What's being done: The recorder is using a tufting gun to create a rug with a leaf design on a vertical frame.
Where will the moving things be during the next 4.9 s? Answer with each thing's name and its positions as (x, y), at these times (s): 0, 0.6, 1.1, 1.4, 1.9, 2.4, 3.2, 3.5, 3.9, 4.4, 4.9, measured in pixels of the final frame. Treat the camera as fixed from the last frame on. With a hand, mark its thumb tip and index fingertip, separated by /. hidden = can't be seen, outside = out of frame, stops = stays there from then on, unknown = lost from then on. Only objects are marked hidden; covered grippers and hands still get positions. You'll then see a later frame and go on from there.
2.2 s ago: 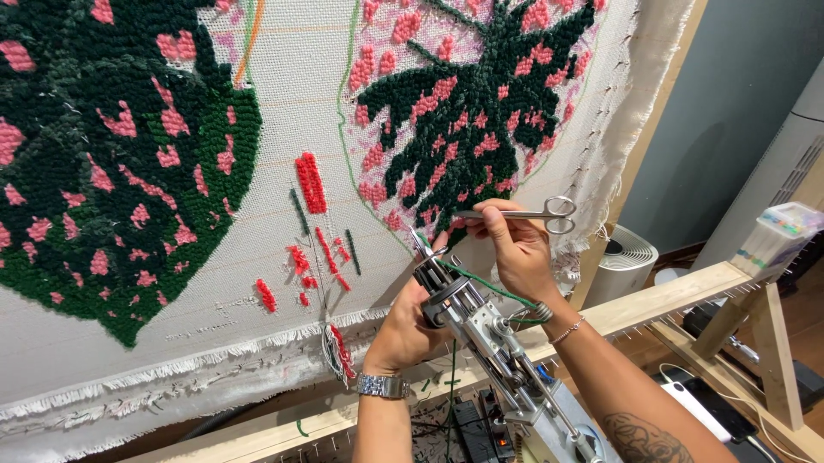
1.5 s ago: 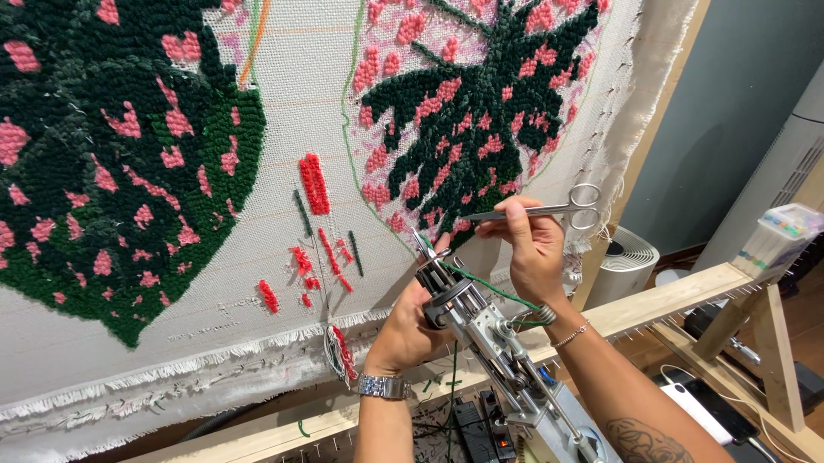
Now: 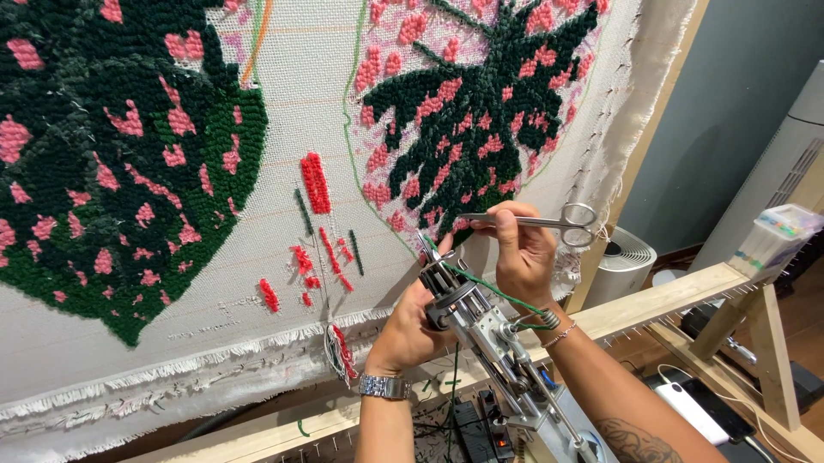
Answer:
metal scissors: (538, 223) (532, 222) (514, 221) (537, 223) (515, 219) (530, 218) (534, 201) (519, 198) (534, 194) (524, 194) (538, 201)
left hand: (464, 325)/(445, 240) (467, 328)/(447, 241) (470, 334)/(447, 241) (466, 332)/(444, 241) (466, 326)/(446, 242) (458, 319)/(444, 243) (468, 338)/(448, 242) (468, 340)/(450, 243) (470, 330)/(460, 252) (474, 341)/(454, 245) (475, 337)/(453, 244)
right hand: (503, 216)/(492, 210) (495, 216)/(485, 210) (481, 215)/(474, 209) (505, 216)/(494, 209) (480, 216)/(474, 208) (495, 213)/(486, 208) (503, 199)/(490, 199) (489, 199)/(478, 199) (511, 193)/(494, 198) (491, 195)/(479, 196) (508, 199)/(495, 201)

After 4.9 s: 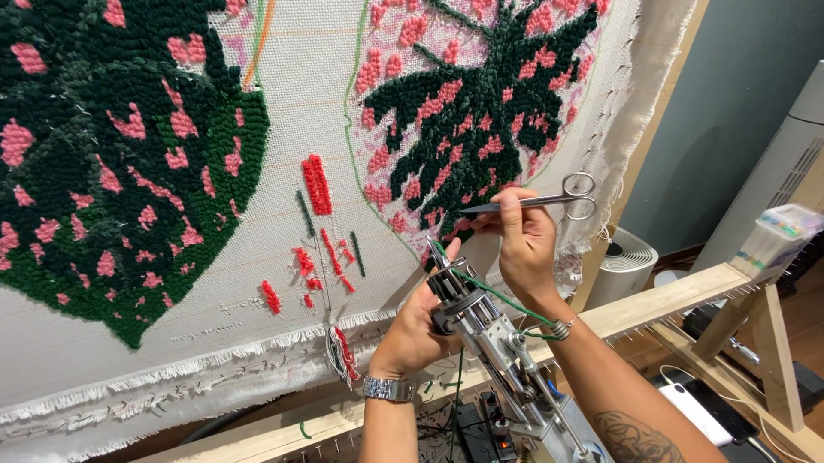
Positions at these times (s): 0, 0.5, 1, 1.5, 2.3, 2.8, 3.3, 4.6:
metal scissors: (538, 201) (522, 205) (531, 198) (537, 200) (537, 202) (540, 204) (522, 203) (523, 205)
right hand: (509, 199)/(495, 200) (490, 204)/(481, 202) (499, 198)/(486, 199) (511, 198)/(496, 201) (506, 199)/(493, 200) (508, 199)/(495, 202) (491, 201)/(481, 202) (489, 205)/(479, 206)

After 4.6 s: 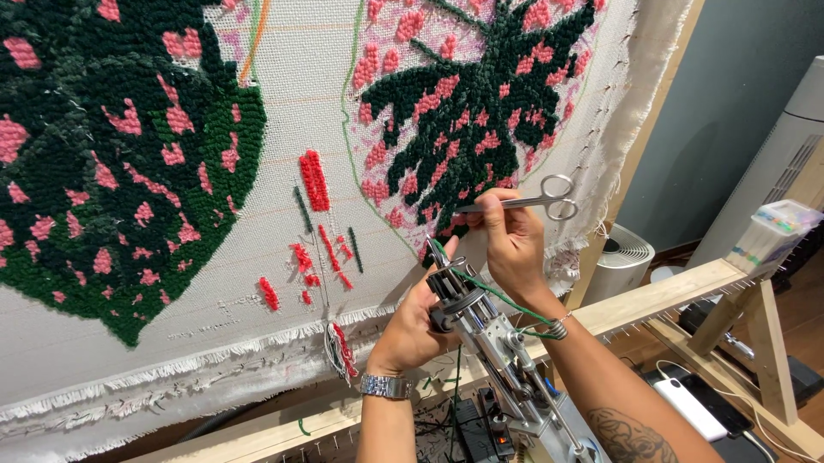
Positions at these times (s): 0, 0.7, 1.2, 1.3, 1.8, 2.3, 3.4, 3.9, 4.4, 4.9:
metal scissors: (521, 202) (527, 204) (534, 204) (532, 205) (533, 203) (522, 201) (530, 203) (527, 202) (558, 218) (548, 290)
tufting gun with blue handle: (511, 367) (513, 367) (512, 367) (513, 367) (511, 366) (509, 363) (509, 364) (508, 366) (503, 364) (571, 343)
left hand: (473, 337)/(453, 242) (476, 339)/(452, 242) (475, 336)/(453, 242) (476, 337)/(453, 243) (470, 330)/(452, 242) (468, 331)/(447, 239) (470, 335)/(448, 241) (467, 334)/(447, 242) (439, 298)/(441, 241) (465, 299)/(434, 255)
right hand: (487, 202)/(477, 203) (492, 201)/(482, 202) (502, 201)/(491, 201) (499, 201)/(488, 201) (500, 200)/(488, 201) (489, 200)/(479, 202) (498, 200)/(485, 202) (496, 199)/(484, 200) (528, 217)/(509, 221) (558, 319)/(545, 310)

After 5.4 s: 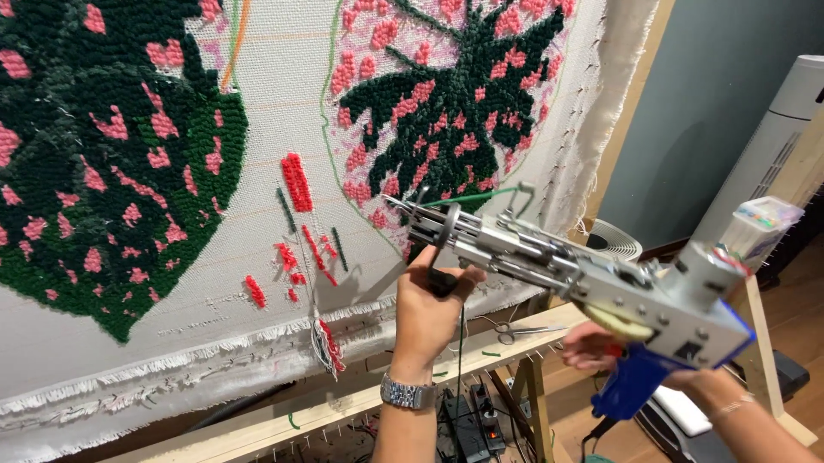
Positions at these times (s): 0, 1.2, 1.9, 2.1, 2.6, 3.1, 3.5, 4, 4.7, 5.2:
tufting gun with blue handle: (599, 289) (664, 270) (661, 271) (654, 272) (642, 278) (637, 280) (633, 282) (602, 303) (573, 317) (576, 322)
left hand: (476, 274)/(458, 238) (537, 285)/(530, 259) (537, 294)/(534, 295) (529, 298)/(528, 297) (521, 309)/(520, 308) (529, 308)/(519, 315) (524, 303)/(509, 312) (499, 290)/(492, 292) (465, 286)/(461, 290) (460, 287)/(455, 303)
right hand: (612, 332)/(577, 331) (725, 345)/(660, 325) (714, 343)/(665, 327) (705, 345)/(664, 336) (691, 357)/(678, 357) (686, 361)/(663, 361) (676, 364)/(666, 368) (626, 395)/(620, 382) (593, 411)/(582, 396) (586, 414)/(562, 398)

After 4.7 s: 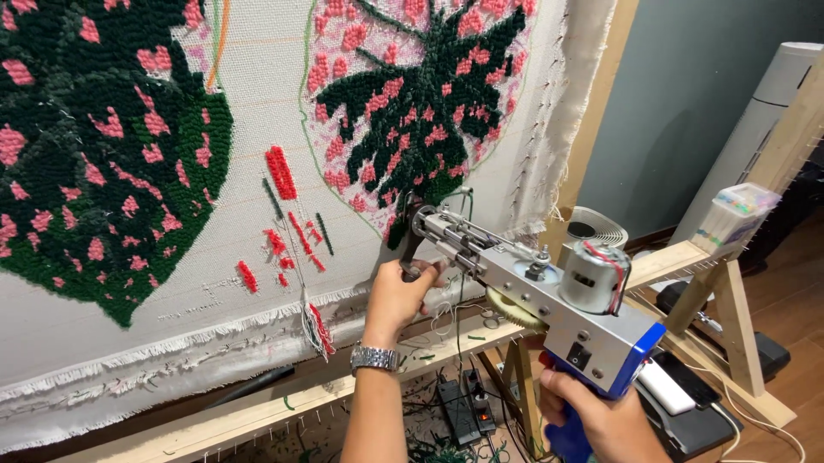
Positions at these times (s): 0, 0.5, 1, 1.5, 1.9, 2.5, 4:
tufting gun with blue handle: (534, 292) (535, 296) (540, 288) (567, 294) (629, 315) (665, 310) (669, 308)
left hand: (437, 267)/(435, 270) (431, 267)/(429, 282) (435, 256)/(431, 268) (447, 261)/(448, 263) (514, 294)/(522, 289) (540, 308)/(533, 312) (446, 242)/(452, 247)
right hand: (549, 375)/(542, 364) (540, 377)/(522, 365) (548, 373)/(531, 357) (579, 380)/(566, 364) (658, 417)/(638, 378) (703, 416)/(649, 374) (715, 427)/(663, 376)

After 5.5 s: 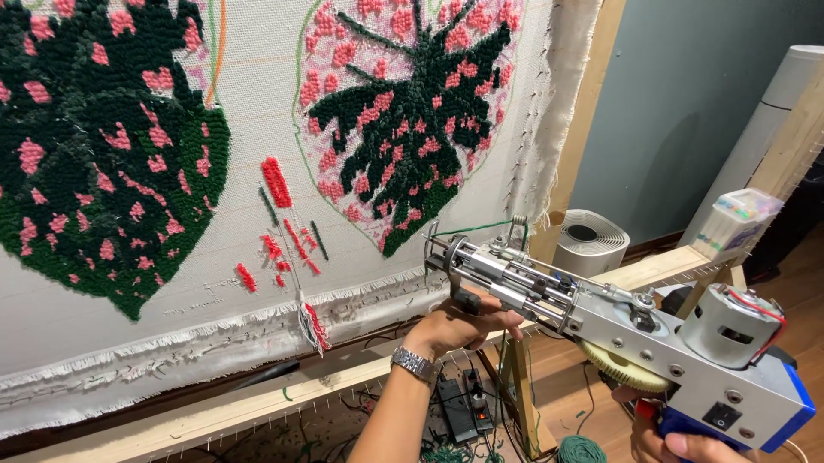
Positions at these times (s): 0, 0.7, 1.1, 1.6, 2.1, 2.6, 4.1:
tufting gun with blue handle: (631, 338) (613, 305) (579, 288) (560, 282) (529, 282) (525, 285) (601, 302)
left hand: (519, 318)/(505, 332) (492, 306)/(498, 307) (465, 309)/(473, 313) (461, 300)/(460, 301) (433, 273)/(441, 268) (426, 264)/(434, 273) (492, 301)/(501, 283)
right hand: (678, 434)/(630, 397) (654, 402)/(617, 368) (613, 379)/(587, 355) (592, 368)/(567, 345) (533, 358)/(532, 356) (527, 363)/(509, 346) (640, 408)/(609, 363)

